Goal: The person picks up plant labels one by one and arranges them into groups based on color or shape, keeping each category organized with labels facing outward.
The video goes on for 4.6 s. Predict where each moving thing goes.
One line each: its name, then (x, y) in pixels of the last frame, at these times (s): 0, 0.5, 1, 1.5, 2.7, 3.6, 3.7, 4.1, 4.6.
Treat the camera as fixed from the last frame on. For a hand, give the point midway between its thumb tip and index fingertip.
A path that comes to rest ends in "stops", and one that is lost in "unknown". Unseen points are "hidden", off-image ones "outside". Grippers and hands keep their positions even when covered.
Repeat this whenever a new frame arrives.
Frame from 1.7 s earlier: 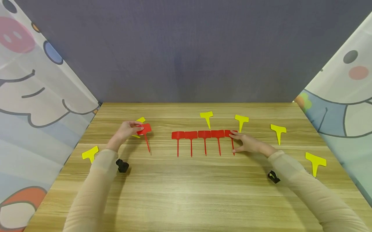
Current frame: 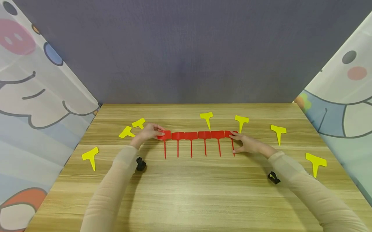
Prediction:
left hand: (162, 134) (163, 135) (163, 135) (164, 136) (159, 133) (139, 132) (137, 132) (128, 132) (125, 131)

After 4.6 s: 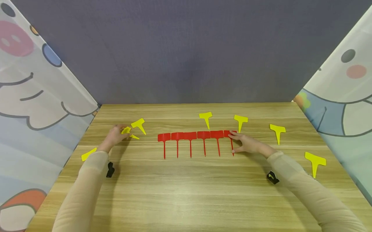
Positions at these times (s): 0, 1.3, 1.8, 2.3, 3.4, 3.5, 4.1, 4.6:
yellow T-shaped plant label: (127, 133) (128, 132) (128, 132) (128, 132) (127, 130) (128, 130) (133, 133) (139, 138)
left hand: (124, 131) (124, 131) (123, 131) (123, 130) (119, 125) (120, 126) (127, 128) (135, 132)

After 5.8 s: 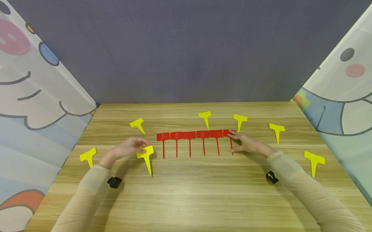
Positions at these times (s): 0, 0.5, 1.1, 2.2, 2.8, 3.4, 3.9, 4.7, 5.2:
yellow T-shaped plant label: (146, 156) (148, 161) (149, 166) stops
left hand: (145, 150) (148, 156) (150, 162) (151, 164) (150, 165) (149, 165) (147, 155) (140, 135) (136, 127)

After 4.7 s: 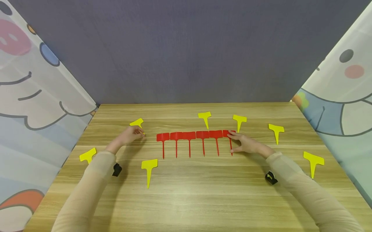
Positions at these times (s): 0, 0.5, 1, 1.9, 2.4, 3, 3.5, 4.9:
yellow T-shaped plant label: (138, 124) (138, 124) (139, 124) (139, 124) (139, 125) (138, 125) (137, 126) (144, 128)
left hand: (140, 135) (136, 127) (136, 124) (135, 122) (136, 124) (134, 124) (132, 124) (138, 123)

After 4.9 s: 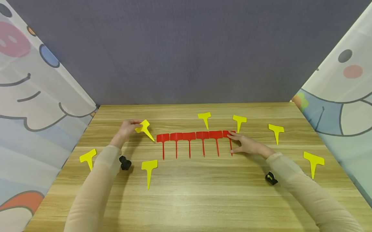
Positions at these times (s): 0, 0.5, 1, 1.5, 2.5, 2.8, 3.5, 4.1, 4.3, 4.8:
yellow T-shaped plant label: (144, 129) (148, 132) (154, 140) (158, 150) (165, 164) (166, 166) (166, 168) stops
left hand: (138, 124) (143, 128) (149, 134) (155, 145) (164, 159) (165, 162) stops

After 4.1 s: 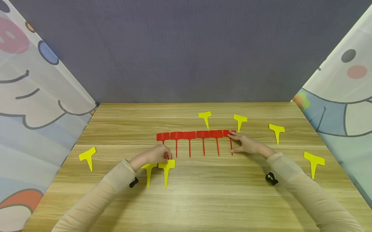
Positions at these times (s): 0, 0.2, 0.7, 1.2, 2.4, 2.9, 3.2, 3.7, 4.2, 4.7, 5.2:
left hand: (166, 164) (166, 164) (166, 164) (167, 163) (132, 150) (117, 150) (109, 150) (96, 151) (87, 153) (81, 155) (80, 157)

